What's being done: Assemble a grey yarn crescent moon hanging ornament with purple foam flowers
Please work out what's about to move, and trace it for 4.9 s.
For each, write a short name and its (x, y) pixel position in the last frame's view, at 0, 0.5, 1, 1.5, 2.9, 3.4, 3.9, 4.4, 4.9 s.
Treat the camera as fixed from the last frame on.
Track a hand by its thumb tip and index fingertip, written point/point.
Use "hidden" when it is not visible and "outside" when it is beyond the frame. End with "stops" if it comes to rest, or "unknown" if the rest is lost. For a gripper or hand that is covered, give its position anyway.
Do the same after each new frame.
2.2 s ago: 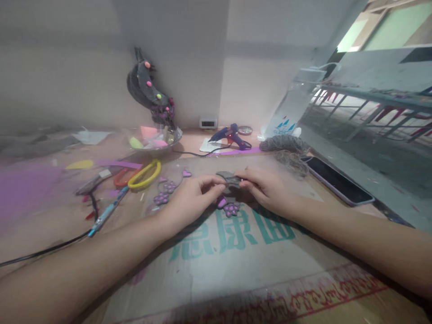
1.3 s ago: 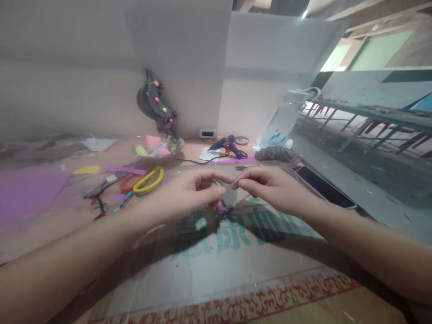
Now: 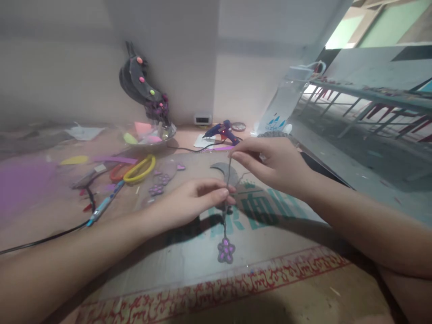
grey yarn crescent moon: (229, 176) (229, 175) (227, 174) (227, 180) (224, 165) (223, 162) (224, 162) (226, 164) (226, 166)
yarn strand with purple foam heart and flower: (225, 229) (220, 224) (221, 224) (226, 215) (234, 211) (231, 207) stops
left hand: (230, 194)/(235, 197) (220, 188)/(224, 190) (220, 190)/(225, 190) (219, 196)/(224, 193) (228, 207)/(228, 187) (223, 199)/(229, 187) (226, 191)/(232, 181) (226, 191)/(232, 182) (225, 180)/(229, 172)
right hand: (233, 157)/(229, 160) (238, 172)/(216, 151) (233, 177)/(235, 181) (222, 171)/(223, 173) (232, 169)/(232, 173) (228, 169)/(228, 170) (228, 167)/(227, 168) stops

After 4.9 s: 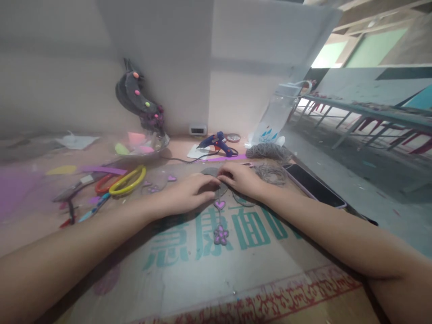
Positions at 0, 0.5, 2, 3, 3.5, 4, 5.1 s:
grey yarn crescent moon: (217, 177) (221, 184) (220, 185) (216, 173) (220, 186) stops
yarn strand with purple foam heart and flower: (220, 219) (224, 218) (229, 215) (231, 223) (230, 219) stops
left hand: (215, 192)/(221, 183) (220, 199)/(225, 184) (225, 200)/(222, 190) (230, 211)/(231, 203) (212, 186)/(217, 185) (216, 190)/(222, 191) (223, 180)/(213, 185)

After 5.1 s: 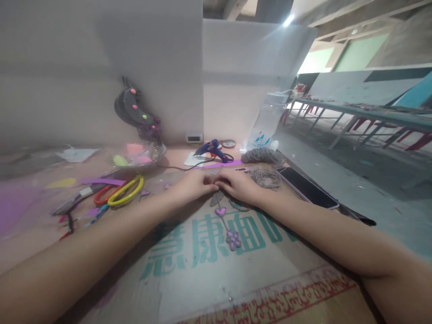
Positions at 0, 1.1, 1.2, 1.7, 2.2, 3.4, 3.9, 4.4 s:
small thread snips: (242, 169) (240, 140) (240, 140) (232, 180) (227, 184) stops
right hand: (216, 184)/(214, 185) (248, 148)/(243, 147) (248, 145)/(241, 145) (237, 177)/(232, 182) (230, 181)/(235, 185) (227, 183)/(229, 190) stops

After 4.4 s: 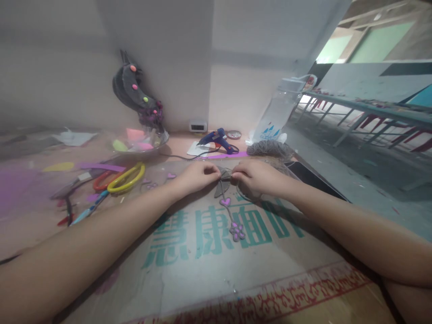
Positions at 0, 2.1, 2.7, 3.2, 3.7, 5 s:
yarn strand with purple foam heart and flower: (231, 216) (230, 216) (230, 216) (230, 221) (223, 207) (227, 218)
small thread snips: (232, 176) hidden (240, 165) stops
left hand: (222, 175)/(219, 180) (227, 188)/(230, 183) (222, 182)/(229, 184) (223, 181)/(222, 186) (220, 177)/(224, 181) (220, 182)/(221, 184)

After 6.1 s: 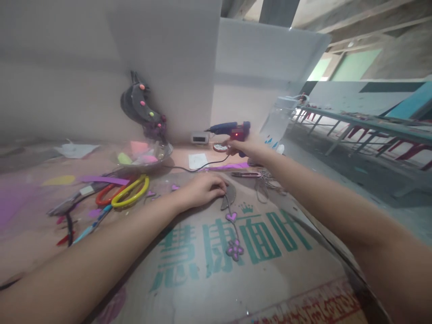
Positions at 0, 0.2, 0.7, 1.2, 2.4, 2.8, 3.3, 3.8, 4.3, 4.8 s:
blue hot glue gun: (232, 131) (253, 149) (253, 179) (251, 182) (249, 183) (249, 182) (251, 181) (251, 182) stops
left hand: (224, 192)/(224, 197) (223, 194)/(224, 197) (219, 198)/(219, 201) (217, 196)/(215, 200) stops
right hand: (225, 144)/(223, 144) (245, 164)/(243, 162) (253, 187)/(252, 185) (249, 192)/(247, 188) (246, 194)/(250, 192) (246, 192)/(248, 189) (251, 190)/(253, 192) (251, 191)/(251, 194) (249, 191)/(254, 191) (249, 192)/(251, 190)

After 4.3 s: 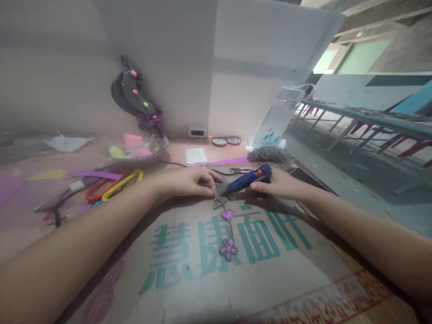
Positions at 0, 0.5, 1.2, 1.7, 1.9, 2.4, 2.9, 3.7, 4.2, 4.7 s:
blue hot glue gun: (250, 179) (250, 180) (251, 178) (251, 179) (251, 179) (249, 179) (249, 177) (255, 147) (241, 158) (237, 160)
left hand: (214, 195)/(212, 197) (214, 194)/(212, 198) (213, 194)/(212, 198) (214, 194)/(212, 198) (213, 194)/(212, 198) (214, 194)/(212, 197) (214, 194)/(212, 197) (194, 178)/(195, 177) (87, 158)/(90, 159) unknown
right hand: (248, 187)/(253, 187) (248, 188)/(251, 186) (249, 187)/(254, 189) (249, 189)/(251, 188) (249, 189)/(251, 188) (249, 190)/(247, 186) (248, 186)/(254, 189) (248, 151)/(243, 159) (232, 164)/(233, 170) (229, 167)/(229, 173)

